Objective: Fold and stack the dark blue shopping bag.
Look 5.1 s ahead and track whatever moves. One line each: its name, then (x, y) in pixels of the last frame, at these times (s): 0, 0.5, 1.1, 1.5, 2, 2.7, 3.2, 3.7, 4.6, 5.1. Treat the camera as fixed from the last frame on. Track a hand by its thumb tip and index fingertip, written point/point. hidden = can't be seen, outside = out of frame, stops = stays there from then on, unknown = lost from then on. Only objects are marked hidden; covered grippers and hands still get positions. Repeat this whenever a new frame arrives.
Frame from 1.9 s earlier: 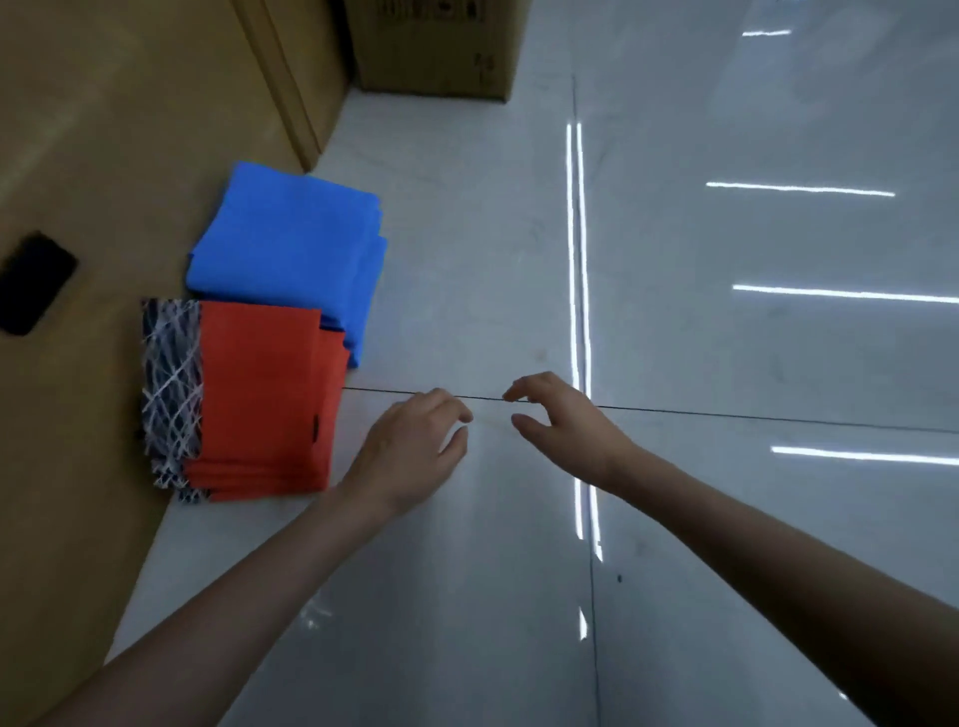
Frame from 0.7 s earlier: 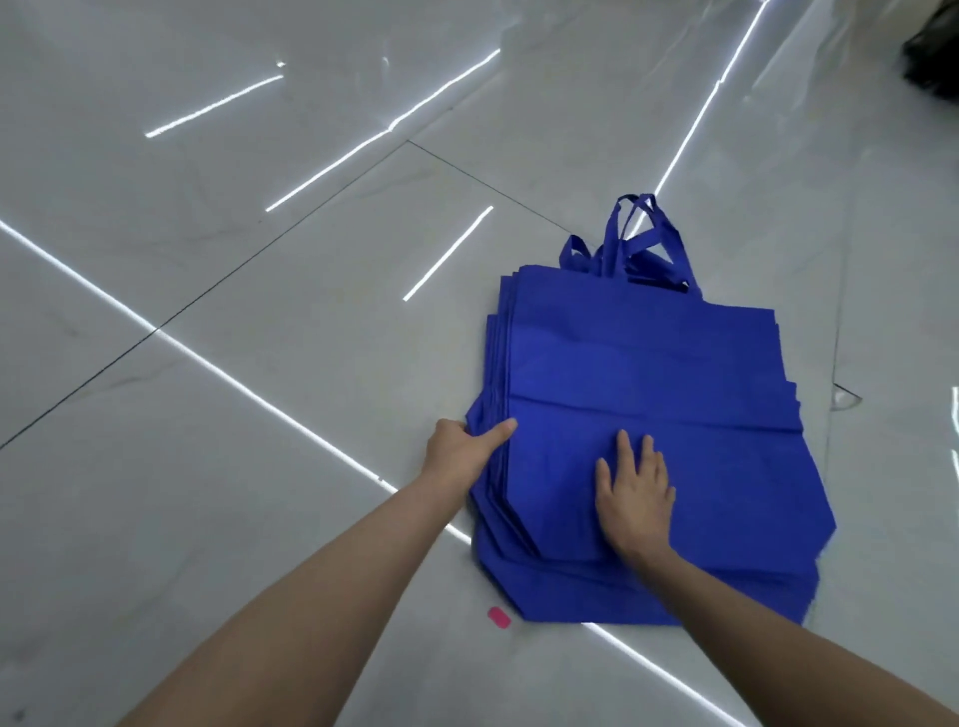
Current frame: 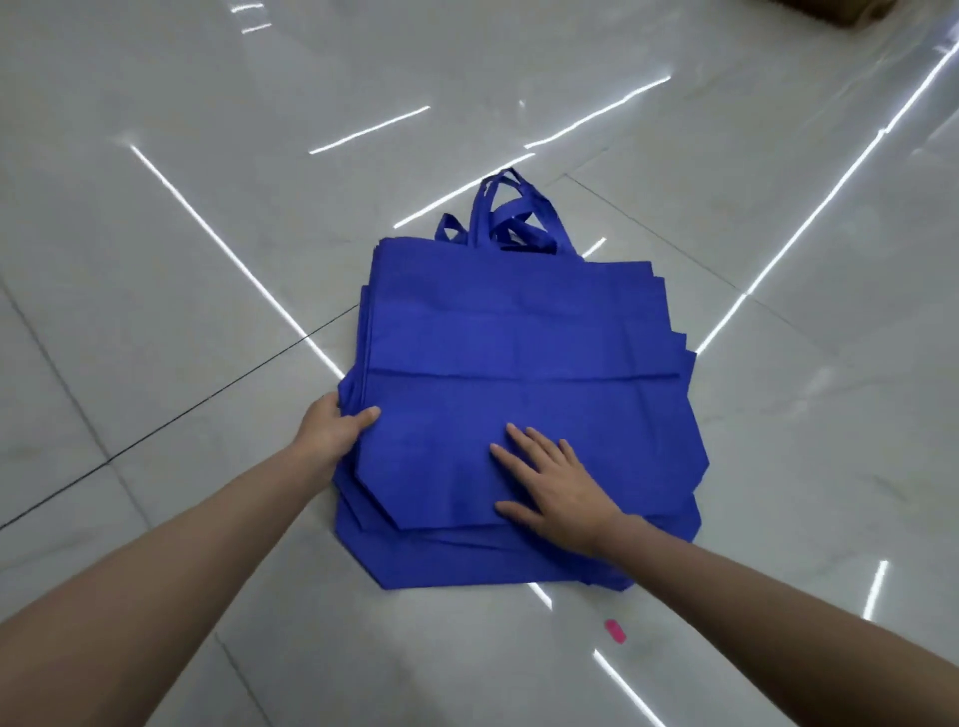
stack of dark blue shopping bags: (518, 417) (393, 362) (393, 379) (393, 379) (393, 379) (441, 344) (528, 313) (521, 302) stops
dark blue shopping bag: (524, 381) (381, 324) (352, 353) (162, 447) outside outside (63, 477) (92, 489) outside (65, 454)
dark blue shopping bag: hidden hidden hidden (390, 377) (390, 377) (447, 329) (534, 295) (530, 283) stops
left hand: (379, 408)/(368, 397) (262, 369)/(254, 364) (236, 383)/(258, 405) (61, 549)/(76, 544) outside (161, 538)/(88, 501) (281, 488)/(242, 436) (179, 650)/(162, 537) outside outside
right hand: (497, 502)/(492, 439) (380, 442)/(413, 435) (392, 418)/(421, 433) (227, 527)/(278, 507) (209, 482)/(210, 434) (280, 442)/(271, 413) (381, 390)/(356, 357) (354, 524)/(337, 498) (250, 372)/(279, 381) (344, 390)/(365, 407)

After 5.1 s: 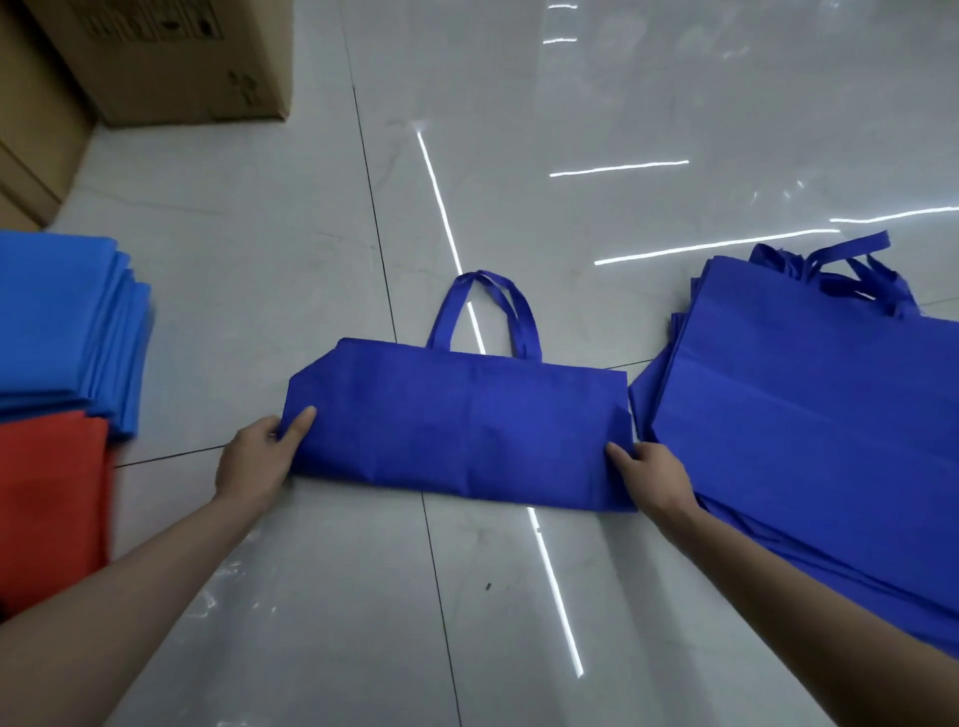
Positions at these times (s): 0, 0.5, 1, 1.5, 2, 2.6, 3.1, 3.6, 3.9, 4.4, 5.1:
dark blue shopping bag: (465, 427) (467, 443) (467, 446) (478, 461) (472, 489) (477, 477) (473, 472) (466, 510) (461, 526) (476, 477) (525, 427)
left hand: (309, 406)/(282, 450) (433, 431)/(425, 409) (455, 439)/(444, 396) (442, 409)/(406, 385) (429, 433)/(396, 411) (441, 466)/(429, 429) (425, 454)/(431, 420) (408, 477)/(373, 458) (388, 487)/(373, 505) (386, 494)/(404, 516) (469, 440)/(438, 426)
right hand: (612, 444)/(635, 474) (518, 455)/(514, 410) (472, 447)/(475, 403) (510, 453)/(517, 412) (502, 496)/(494, 454) (506, 382)/(534, 363) (495, 331)/(494, 323) (545, 517)/(505, 496) (515, 581)/(506, 516) (533, 520)/(512, 503) (565, 468)/(591, 463)

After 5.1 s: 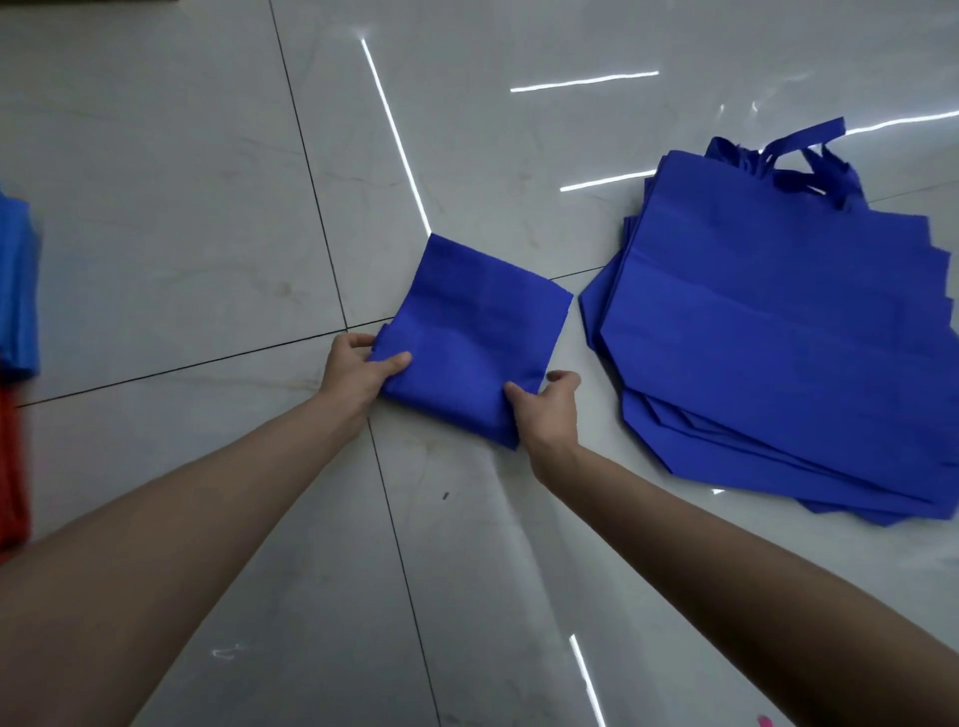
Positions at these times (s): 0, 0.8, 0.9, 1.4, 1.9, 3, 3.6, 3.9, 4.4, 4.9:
dark blue shopping bag: (472, 339) (453, 409) (455, 407) (446, 406) (294, 417) (33, 626) outside outside outside outside
orange shopping bag with black handles and patterned trim: (9, 472) (9, 472) (9, 472) (9, 472) (9, 472) (9, 472) (9, 472) outside outside outside
left hand: (414, 355)/(381, 343) (426, 393)/(404, 355) (429, 387)/(404, 350) (446, 464)/(420, 419) (350, 469)/(327, 405) outside outside outside outside outside
right hand: (513, 377)/(542, 372) (456, 388)/(468, 345) (458, 388)/(470, 343) (499, 417)/(510, 370) (367, 421)/(368, 377) (85, 540)/(81, 517) (112, 614)/outside outside outside outside

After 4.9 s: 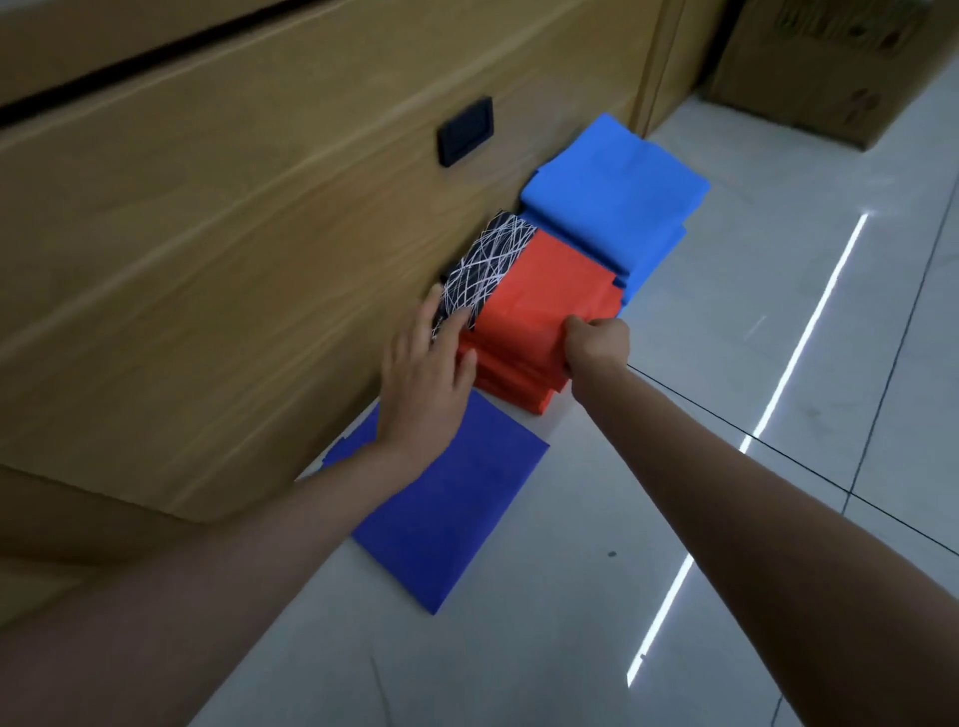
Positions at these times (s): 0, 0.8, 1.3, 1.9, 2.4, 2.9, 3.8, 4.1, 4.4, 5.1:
orange shopping bag with black handles and patterned trim: (532, 300) (522, 348) (522, 348) (519, 327) (522, 325) (476, 361) stops
left hand: (470, 349)/(462, 309) (514, 339)/(517, 311) (514, 340)/(514, 320) (499, 382)/(540, 319) (524, 387)/(549, 303) (608, 366)/(623, 317) outside outside/(892, 722) (828, 701)/(920, 613) (718, 567)/(723, 561)
right hand: (574, 322)/(572, 340) (539, 328)/(550, 304) (539, 331)/(548, 308) (555, 347)/(588, 325) (562, 348)/(579, 328) (660, 383)/(658, 356) outside outside outside outside

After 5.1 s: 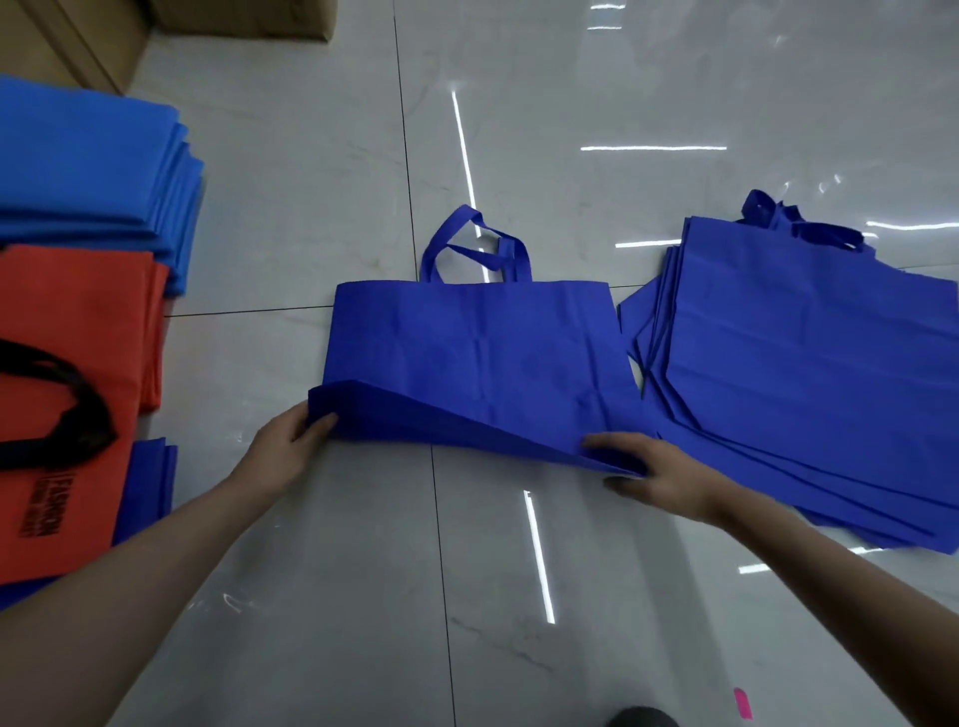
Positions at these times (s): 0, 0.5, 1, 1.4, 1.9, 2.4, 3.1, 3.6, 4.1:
dark blue shopping bag: (479, 372) (464, 379) (451, 385) (446, 394) (454, 389) (451, 397) (454, 400) (449, 391) (428, 431)
left hand: (337, 409)/(345, 403) (298, 394)/(309, 405) (315, 377)/(301, 389) (390, 406)/(389, 362) (419, 395)/(398, 348) (401, 409)/(372, 364) (401, 377)/(381, 331) (397, 379)/(369, 349) (361, 413)/(353, 442)
right hand: (606, 481)/(581, 438) (607, 370)/(601, 369) (604, 399)/(608, 421) (593, 409)/(612, 375) (454, 403)/(456, 360) (521, 396)/(535, 359) (446, 319)/(412, 265) (454, 283)/(452, 277) (513, 456)/(493, 416)

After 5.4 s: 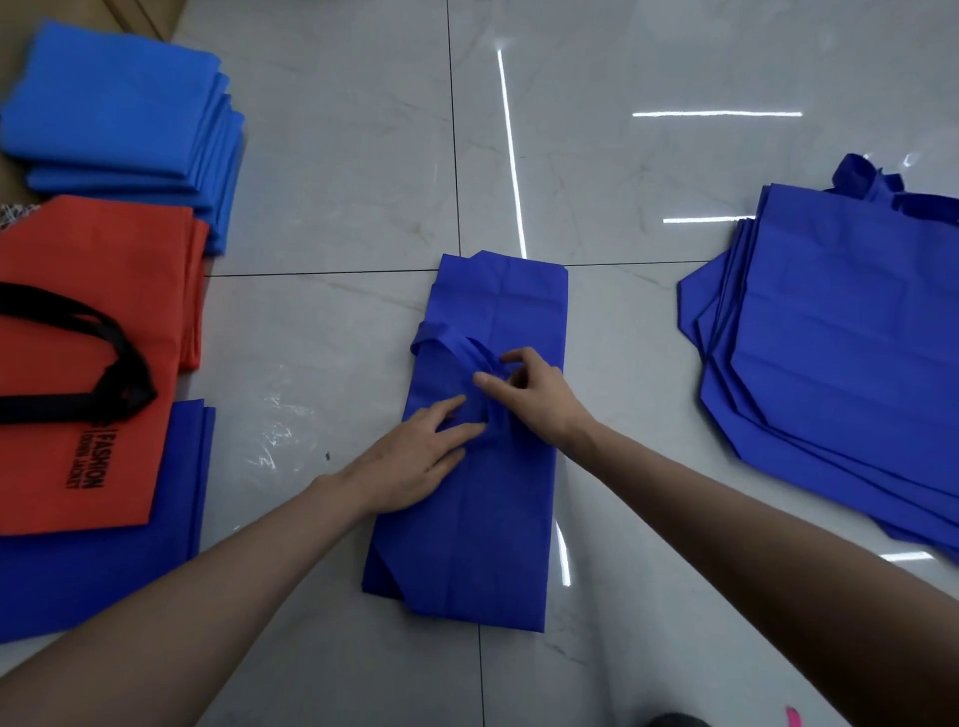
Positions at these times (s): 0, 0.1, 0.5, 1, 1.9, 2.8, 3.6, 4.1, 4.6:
dark blue shopping bag: (477, 442) (477, 443) (477, 435) (477, 443) (482, 449) (495, 336) (478, 398) (464, 397) (420, 380)
left hand: (466, 445)/(486, 415) (473, 447)/(491, 418) (468, 438)/(454, 387) (456, 439)/(444, 381) (473, 439)/(465, 369) (448, 347)/(427, 377) (461, 399)/(425, 365) (497, 445)/(446, 397) (386, 392)/(342, 315)
right hand: (477, 377)/(500, 362) (478, 401)/(504, 367) (551, 390)/(542, 371) (532, 425)/(511, 404) (543, 510)/(510, 461) (553, 366)/(558, 383) (475, 370)/(460, 335) (524, 374)/(542, 346) (465, 333)/(450, 331)

